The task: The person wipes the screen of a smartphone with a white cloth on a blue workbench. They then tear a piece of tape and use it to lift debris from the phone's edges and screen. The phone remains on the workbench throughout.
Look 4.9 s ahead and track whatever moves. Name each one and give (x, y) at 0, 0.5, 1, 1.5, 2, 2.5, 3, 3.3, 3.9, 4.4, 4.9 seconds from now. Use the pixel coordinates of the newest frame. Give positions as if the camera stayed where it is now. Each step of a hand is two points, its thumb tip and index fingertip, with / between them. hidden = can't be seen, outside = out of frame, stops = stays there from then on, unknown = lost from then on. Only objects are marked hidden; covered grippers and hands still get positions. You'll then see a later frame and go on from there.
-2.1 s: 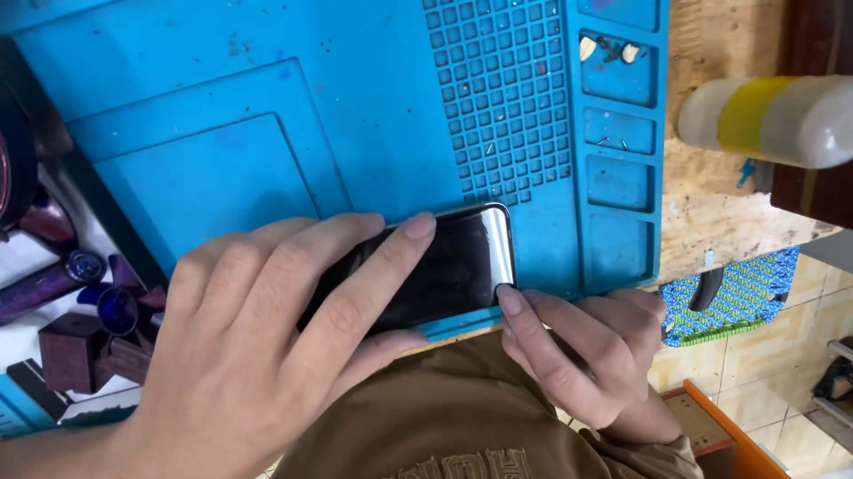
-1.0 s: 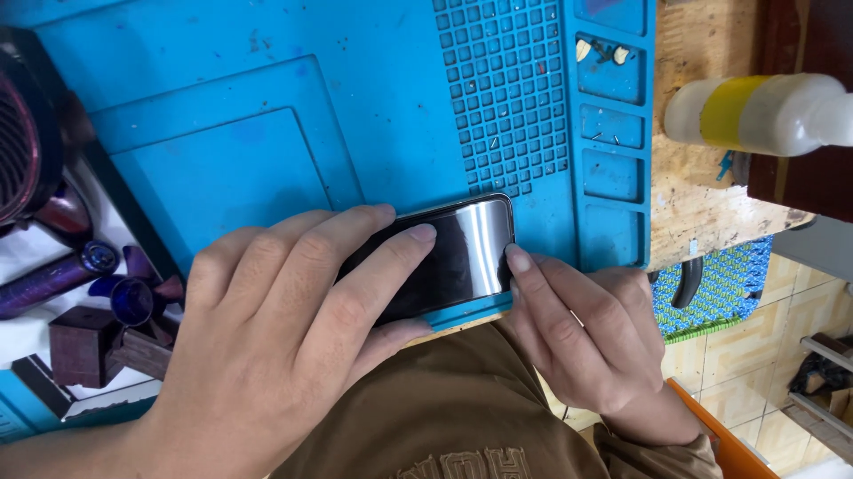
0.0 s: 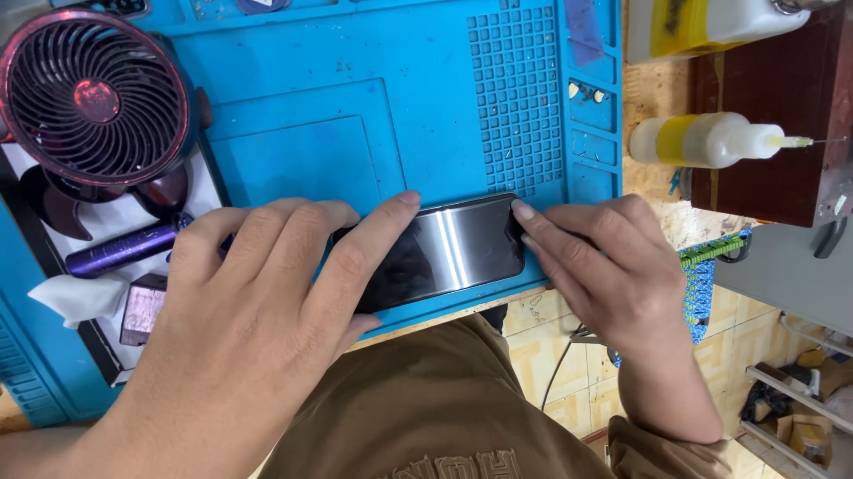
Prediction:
small white cloth: (522, 236) (510, 237) (474, 242) (454, 253) (402, 268) (352, 283) (491, 330) (568, 357) hidden hidden hidden
left hand: (354, 283)/(397, 197) (335, 275)/(384, 191) (312, 254)/(342, 193) (226, 263)/(285, 239) (160, 241)/(226, 220) (176, 259)/(235, 230) (155, 280)/(234, 215) (252, 275)/(259, 213) (368, 341)/(366, 190) (365, 321)/(370, 199) (366, 312)/(363, 197)
right hand: (529, 233)/(524, 208) (514, 223)/(503, 212) (484, 232)/(466, 215) (459, 233)/(441, 221) (411, 247)/(384, 235) (361, 262)/(340, 251) (408, 351)/(377, 345) (518, 351)/(503, 325) (553, 254)/(538, 223) (540, 229)/(524, 200) (529, 229)/(512, 200)

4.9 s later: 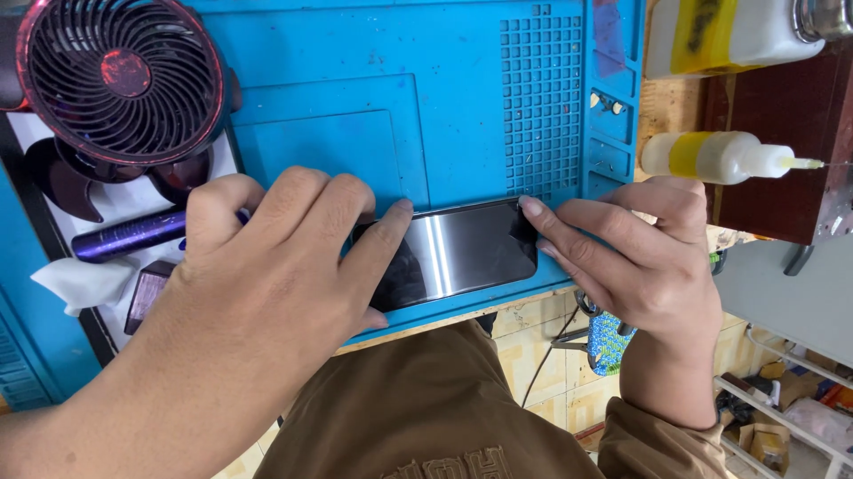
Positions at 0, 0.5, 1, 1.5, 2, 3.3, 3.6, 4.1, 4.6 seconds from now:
black smartphone: (445, 253) (446, 253) (442, 262) (444, 254) (452, 259) (467, 260) (467, 267) (459, 285) (451, 294)
left hand: (377, 312)/(385, 196) (340, 234)/(379, 197) (372, 252)/(387, 203) (380, 321)/(385, 199) (391, 322)/(384, 213) (384, 322)/(422, 199) (386, 319)/(423, 210) (384, 331)/(393, 252) (387, 331)/(391, 233)
right hand: (548, 237)/(531, 207) (506, 234)/(493, 214) (445, 251)/(424, 229) (602, 314)/(585, 319) (543, 322)/(547, 316) (559, 300)/(564, 298) (577, 300)/(589, 276) (708, 365)/(724, 315) unknown

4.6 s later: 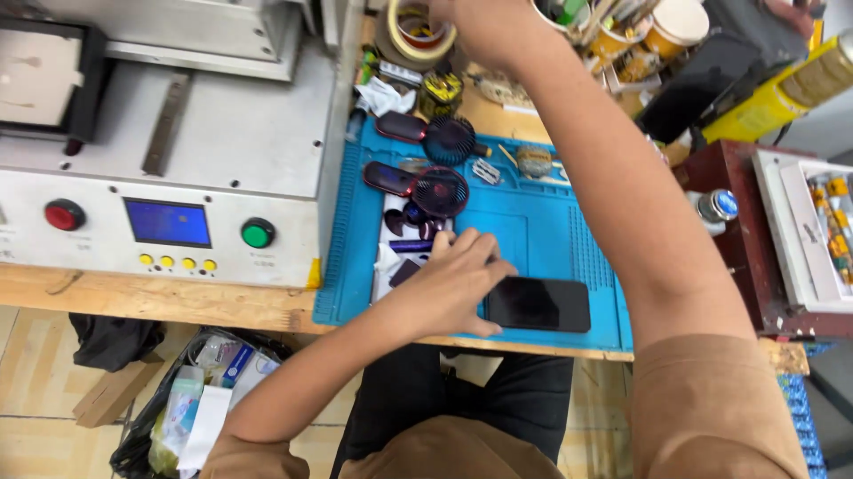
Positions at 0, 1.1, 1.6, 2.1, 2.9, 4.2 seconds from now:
roll of masking tape: (418, 29) (538, 57) (565, 278) (539, 331) (482, 284) hidden
torn piece of masking tape: hidden hidden hidden (477, 353) hidden (426, 291)
left hand: (494, 334)/(511, 269) (453, 234)/(422, 174) (520, 337)/(521, 324) (474, 358)/(461, 351) (418, 310)/(409, 313) (412, 351)/(409, 286)
right hand: (466, 31)/(437, 25) (565, 131)/(552, 113) (563, 325)/(558, 306) (513, 379)/(529, 356) (444, 338)/(468, 324) (507, 232)/(495, 204)

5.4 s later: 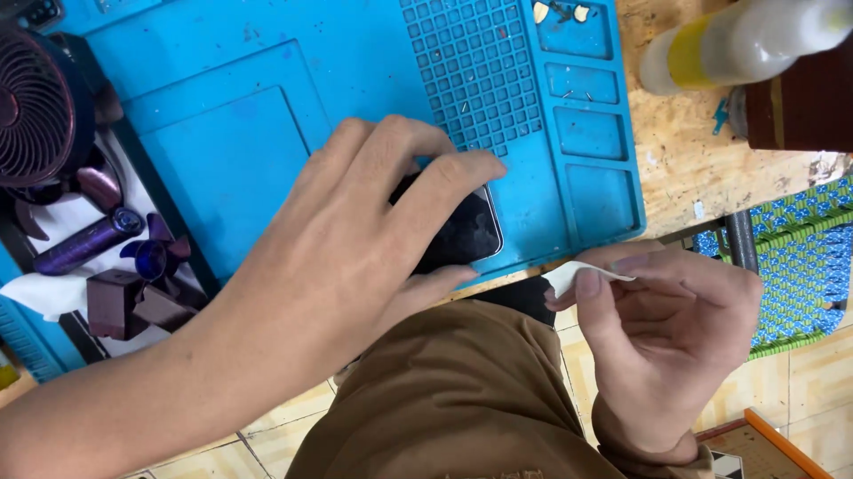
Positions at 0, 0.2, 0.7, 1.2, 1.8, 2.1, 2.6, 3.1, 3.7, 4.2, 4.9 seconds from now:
black smartphone: (420, 237) (409, 228) (389, 223) (348, 230) (358, 244) (359, 243) (363, 245) (371, 255) (358, 241) stops
torn piece of masking tape: (584, 273) (579, 262) (546, 223) (542, 199) (526, 201) (524, 197) (516, 192) (532, 193) (529, 195) (519, 199) (510, 204)
left hand: (469, 277)/(489, 168) (458, 259)/(459, 147) (440, 250)/(439, 145) (454, 218)/(417, 217) (465, 227)/(431, 220) (469, 225)/(430, 216) (481, 225)/(438, 233) (497, 228)/(447, 244) (466, 217)/(451, 214) (469, 213)/(440, 241) (468, 213)/(430, 261)
right hand: (584, 273)/(633, 269) (578, 262)/(643, 248) (533, 231)/(615, 183) (536, 202)/(563, 185) (515, 206)/(543, 166) (522, 208)/(569, 162) (517, 195)/(528, 185) (525, 199)/(568, 162) (520, 201)/(573, 140) (514, 211)/(556, 144) (504, 215)/(536, 146)

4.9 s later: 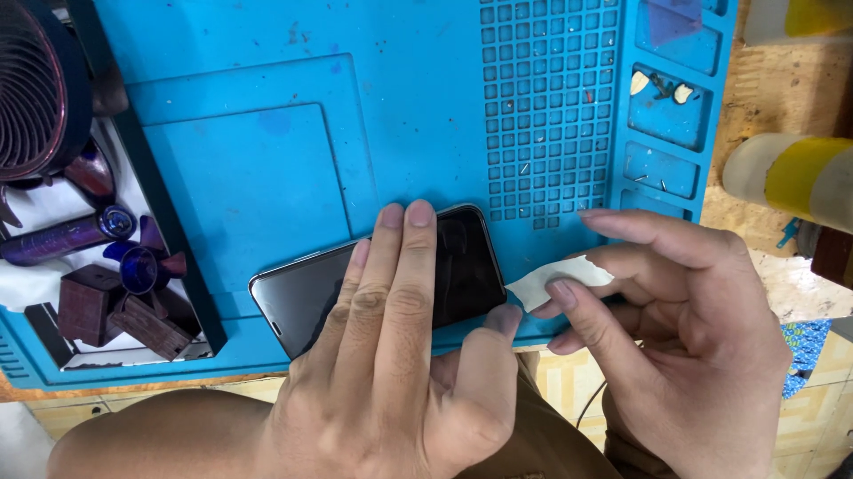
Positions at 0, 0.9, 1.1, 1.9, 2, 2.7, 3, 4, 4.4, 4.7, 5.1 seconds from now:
left hand: (521, 296)/(469, 346) (513, 310)/(443, 382) (502, 302)/(445, 378) (546, 308)/(454, 342) (546, 311)/(454, 342) (540, 315)/(450, 344) (538, 310)/(456, 337) (519, 315)/(448, 352) (522, 316)/(450, 352) (531, 309)/(449, 350) (524, 306)/(453, 344)
right hand: (550, 288)/(604, 221) (551, 283)/(602, 214) (550, 288)/(601, 216) (547, 294)/(588, 212) (548, 293)/(590, 213) (553, 291)/(599, 210) (550, 290)/(598, 209) (540, 289)/(600, 236) (552, 292)/(606, 244) (556, 292)/(603, 247) (561, 293)/(602, 251)

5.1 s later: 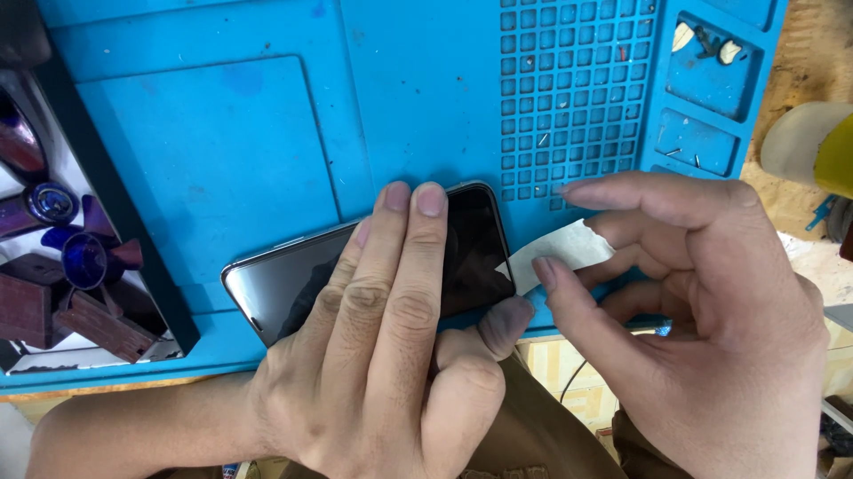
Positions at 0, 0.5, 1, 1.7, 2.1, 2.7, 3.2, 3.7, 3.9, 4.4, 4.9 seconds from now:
torn piece of masking tape: (558, 253) (552, 253) (562, 258) (675, 356) (604, 302) (560, 273) (560, 265) (549, 266) (543, 263) stops
left hand: (538, 310)/(452, 352) (536, 305)/(451, 353) (537, 303)/(452, 354) (539, 318)/(450, 358) (539, 325)/(447, 361) (536, 325)/(446, 361) (538, 330)/(442, 364) (549, 333)/(442, 372) (548, 329)/(441, 370) (473, 343)/(474, 298) (458, 329)/(487, 299)
right hand: (570, 285)/(619, 239) (597, 285)/(635, 245) (622, 285)/(650, 250) (652, 359)/(653, 310) (615, 304)/(624, 280) (555, 275)/(557, 239) (547, 277)/(574, 213) (537, 278)/(561, 214) (532, 270)/(554, 205) (521, 278)/(548, 195) (525, 270)/(554, 193)

